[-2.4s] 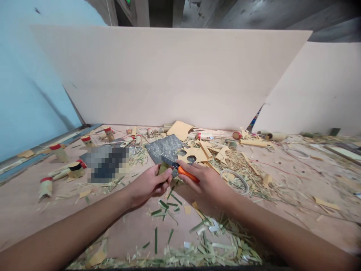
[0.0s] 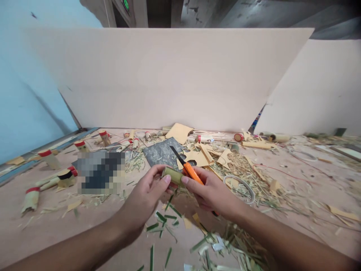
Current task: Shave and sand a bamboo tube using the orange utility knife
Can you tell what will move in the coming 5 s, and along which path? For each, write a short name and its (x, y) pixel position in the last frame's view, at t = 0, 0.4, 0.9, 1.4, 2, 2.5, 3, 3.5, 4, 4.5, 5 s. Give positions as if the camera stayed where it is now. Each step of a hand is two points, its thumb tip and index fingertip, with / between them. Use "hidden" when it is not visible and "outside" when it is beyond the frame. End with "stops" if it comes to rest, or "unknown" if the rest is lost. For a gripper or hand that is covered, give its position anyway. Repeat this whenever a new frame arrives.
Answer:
orange utility knife: (187, 166) (187, 168) (193, 161) (189, 157) (183, 180) (193, 162) (194, 161) (192, 163) (191, 164) (190, 169) (185, 178)
short green bamboo tube: (173, 176) (173, 179) (176, 185) (171, 175) (170, 172) (169, 172) (177, 183) (179, 182) (175, 169) (170, 169) (169, 170)
left hand: (172, 174)/(172, 170) (179, 184)/(175, 176) (185, 187)/(180, 190) (178, 173)/(178, 177) (185, 181)/(179, 180) (184, 172)/(174, 183) (187, 187)/(185, 186) (189, 189)/(186, 181) (179, 169)/(183, 170) (178, 174)/(179, 172) (185, 180)/(182, 175)
right hand: (180, 177)/(185, 181) (182, 182)/(182, 182) (188, 168)/(187, 177) (186, 161)/(190, 169) (185, 188)/(180, 170) (192, 169)/(194, 161) (193, 168)/(197, 169) (185, 177)/(189, 179) (188, 168)/(191, 181) (188, 175)/(192, 179) (187, 187)/(180, 169)

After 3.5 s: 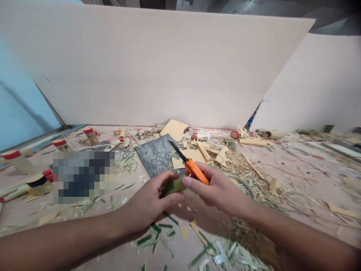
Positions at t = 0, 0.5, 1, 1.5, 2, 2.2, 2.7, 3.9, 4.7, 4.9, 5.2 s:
orange utility knife: (190, 164) (188, 165) (187, 170) (181, 181) (179, 185) (178, 181) (179, 181) (184, 171) (195, 158) (190, 163) (185, 169)
short green bamboo tube: (175, 186) (170, 171) (164, 171) (163, 172) (163, 174) (162, 172) (163, 172) (163, 174) (161, 169) (164, 169) (163, 172)
left hand: (186, 194)/(183, 184) (175, 171)/(179, 172) (173, 176)/(175, 174) (181, 184)/(177, 177) (184, 191)/(178, 179) (184, 185)/(182, 181) (179, 179)/(175, 176) (181, 183)/(172, 177) (178, 169)/(169, 175) (179, 172)/(171, 173) (180, 176)/(172, 173)
right hand: (182, 181)/(186, 181) (185, 170)/(188, 184) (185, 178)/(189, 181) (183, 191)/(176, 170) (182, 196)/(176, 174) (180, 192)/(176, 170) (180, 192)/(176, 169) (187, 181)/(180, 160) (195, 164)/(192, 150) (192, 168)/(187, 152) (189, 176)/(181, 159)

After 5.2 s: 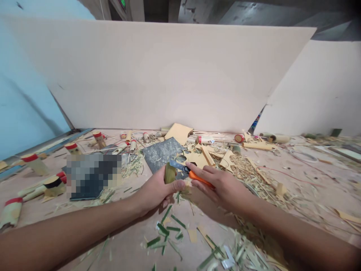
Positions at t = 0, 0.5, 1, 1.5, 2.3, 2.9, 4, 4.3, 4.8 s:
orange utility knife: (191, 173) (183, 180) (197, 162) (191, 172) (194, 162) (196, 165) (193, 171) (193, 172) (187, 199)
short green bamboo tube: (170, 175) (171, 173) (169, 174) (171, 175) (168, 172) (182, 185) (168, 234) (175, 212) (151, 220)
left hand: (187, 180)/(178, 177) (190, 180)/(181, 179) (186, 177)/(175, 180) (187, 182)/(179, 178) (184, 172)/(175, 180) (197, 186)/(187, 183) (176, 234)/(169, 193) (175, 213)/(173, 180) (160, 224)/(152, 190)
right hand: (195, 180)/(186, 163) (189, 190)/(180, 172) (200, 169)/(195, 152) (194, 182)/(186, 163) (194, 172)/(192, 156) (199, 171)/(193, 157) (197, 182)/(188, 162) (196, 183)/(187, 163) (191, 212)/(178, 181)

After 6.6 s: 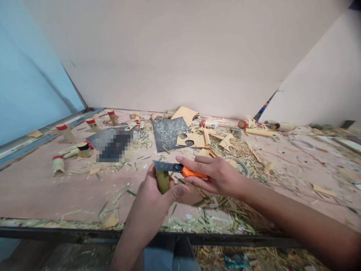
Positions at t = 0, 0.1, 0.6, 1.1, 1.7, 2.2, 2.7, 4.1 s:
orange utility knife: (183, 171) (178, 181) (192, 145) (186, 163) (180, 181) (176, 173) (194, 147) (201, 139)
left hand: (183, 185)/(170, 177) (182, 184)/(170, 176) (177, 166)/(168, 181) (181, 175)/(172, 170) (183, 184)/(173, 169) (177, 173)/(169, 175) unknown
right hand: (188, 181)/(176, 158) (187, 190)/(172, 168) (191, 153)/(190, 137) (189, 172)/(179, 150) (186, 192)/(172, 165) (180, 183)/(173, 158) (195, 155)/(191, 138) (198, 146)/(199, 131)

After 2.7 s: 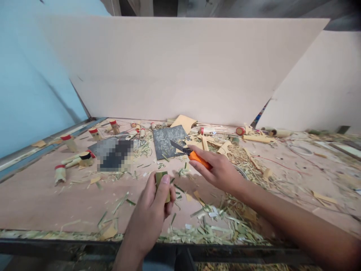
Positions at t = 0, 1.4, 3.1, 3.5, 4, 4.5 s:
orange utility knife: (192, 155) (198, 147) (192, 156) (178, 188) (190, 147) (179, 185)
right hand: (193, 163)/(188, 147) (196, 154)/(196, 140) (191, 162)/(187, 151) (184, 199)/(172, 172) (188, 160)/(187, 142) (185, 194)/(173, 169)

